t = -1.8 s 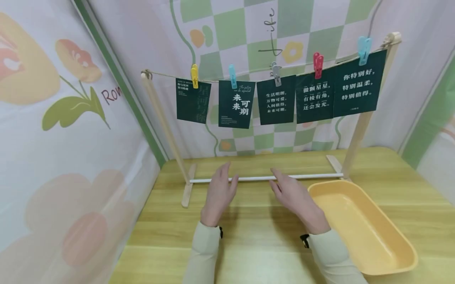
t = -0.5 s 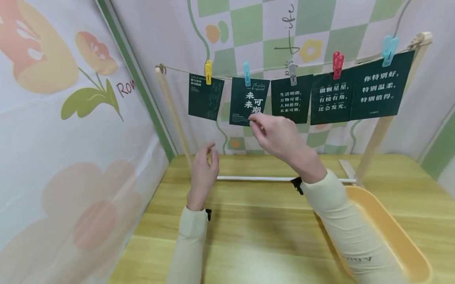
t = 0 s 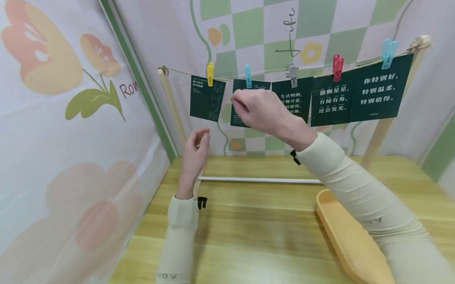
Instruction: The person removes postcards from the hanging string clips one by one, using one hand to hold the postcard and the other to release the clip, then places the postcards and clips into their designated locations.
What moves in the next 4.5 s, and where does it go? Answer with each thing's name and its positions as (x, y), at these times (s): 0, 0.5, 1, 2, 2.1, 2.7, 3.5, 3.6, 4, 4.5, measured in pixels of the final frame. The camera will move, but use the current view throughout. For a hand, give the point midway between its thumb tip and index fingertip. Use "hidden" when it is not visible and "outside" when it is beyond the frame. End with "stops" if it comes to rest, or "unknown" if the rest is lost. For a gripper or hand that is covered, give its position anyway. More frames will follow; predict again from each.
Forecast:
yellow clothespin: (210, 74) (210, 74) (210, 74) (210, 75) (210, 75) (209, 71) (208, 75) (208, 75) (207, 67) (209, 64)
left hand: (217, 133) (208, 115) (199, 106) (205, 99) (205, 100) (206, 107) (204, 112) (204, 112) (201, 110) (200, 112)
right hand: (242, 105) (230, 79) (221, 64) (218, 67) (219, 69) (217, 74) (213, 71) (213, 71) (212, 60) (215, 56)

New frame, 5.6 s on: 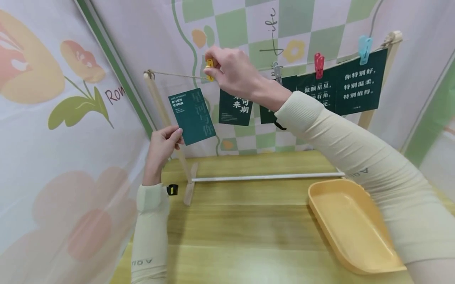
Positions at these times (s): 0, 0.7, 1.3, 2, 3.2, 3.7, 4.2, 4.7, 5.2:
dark green postcard with small text: (192, 116) (195, 129) (199, 145) (203, 164) (211, 195) (217, 205) (212, 212) (208, 217) (205, 226)
yellow clothespin: (210, 68) (230, 88) (242, 118) (272, 139) (306, 171) (321, 186) (323, 194) (322, 200) (322, 200)
left hand: (193, 129) (196, 144) (198, 158) (202, 176) (206, 206) (212, 212) (207, 218) (204, 224) (200, 232)
right hand: (216, 68) (235, 90) (247, 122) (276, 141) (312, 173) (323, 190) (332, 200) (335, 204) (333, 205)

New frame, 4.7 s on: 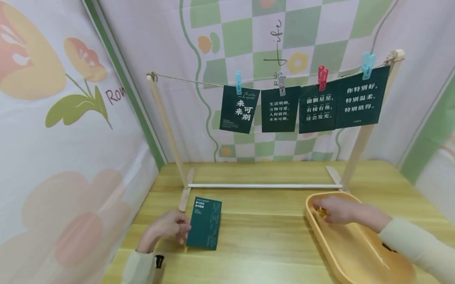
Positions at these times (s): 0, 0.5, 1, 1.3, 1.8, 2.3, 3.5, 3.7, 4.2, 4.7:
dark green postcard with small text: (204, 223) (201, 233) (199, 236) stops
left hand: (199, 231) (194, 238) (194, 243) (194, 244) (194, 244) (194, 230) (197, 190) (199, 187) (207, 176) (220, 160)
right hand: (333, 216) (331, 217) (330, 216) (329, 216) (327, 216) (331, 205) (326, 143) (322, 137) (315, 116) (297, 100)

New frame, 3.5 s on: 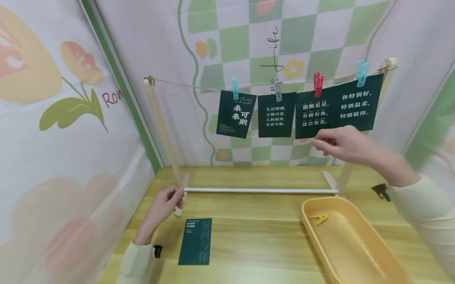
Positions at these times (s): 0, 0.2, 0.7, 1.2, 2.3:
left hand: (193, 194) (195, 191) (204, 180) (217, 164) (225, 138)
right hand: (322, 148) (318, 142) (310, 122) (293, 105) (258, 78)

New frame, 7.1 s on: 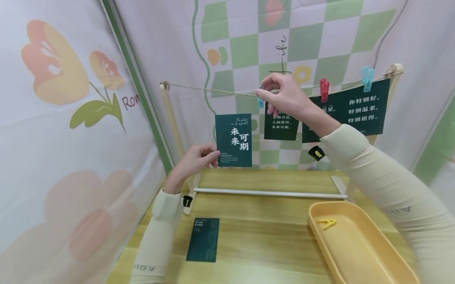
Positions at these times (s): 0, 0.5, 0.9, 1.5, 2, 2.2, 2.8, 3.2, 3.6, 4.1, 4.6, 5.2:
dark green postcard with large characters 未来可期: (234, 140) (231, 147) (230, 156) (228, 169) (226, 185) (224, 188) (217, 202) (210, 218) (207, 224) (206, 232) stops
light blue clothespin: (261, 101) (273, 121) (287, 137) (301, 160) (310, 183) (317, 191) (324, 209) hidden hidden hidden hidden hidden
left hand: (229, 156) (225, 165) (223, 173) (222, 185) (218, 198) (217, 202) (210, 216) (204, 232) (201, 238) (199, 244) stops
right hand: (266, 90) (278, 115) (292, 134) (306, 163) (312, 185) (318, 194) (327, 213) (333, 225) (334, 228) stops

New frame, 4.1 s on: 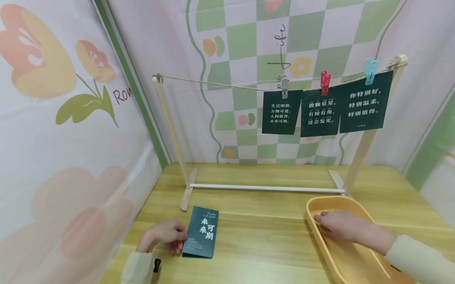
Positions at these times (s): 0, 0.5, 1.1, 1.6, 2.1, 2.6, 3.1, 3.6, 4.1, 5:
left hand: (196, 241) (195, 242) (192, 241) (197, 233) (212, 212) (221, 198) (228, 189) (237, 180) (245, 173) (252, 153)
right hand: (332, 227) (330, 227) (331, 226) (328, 207) (320, 189) (315, 173) (314, 161) (320, 138) (318, 115) (305, 81)

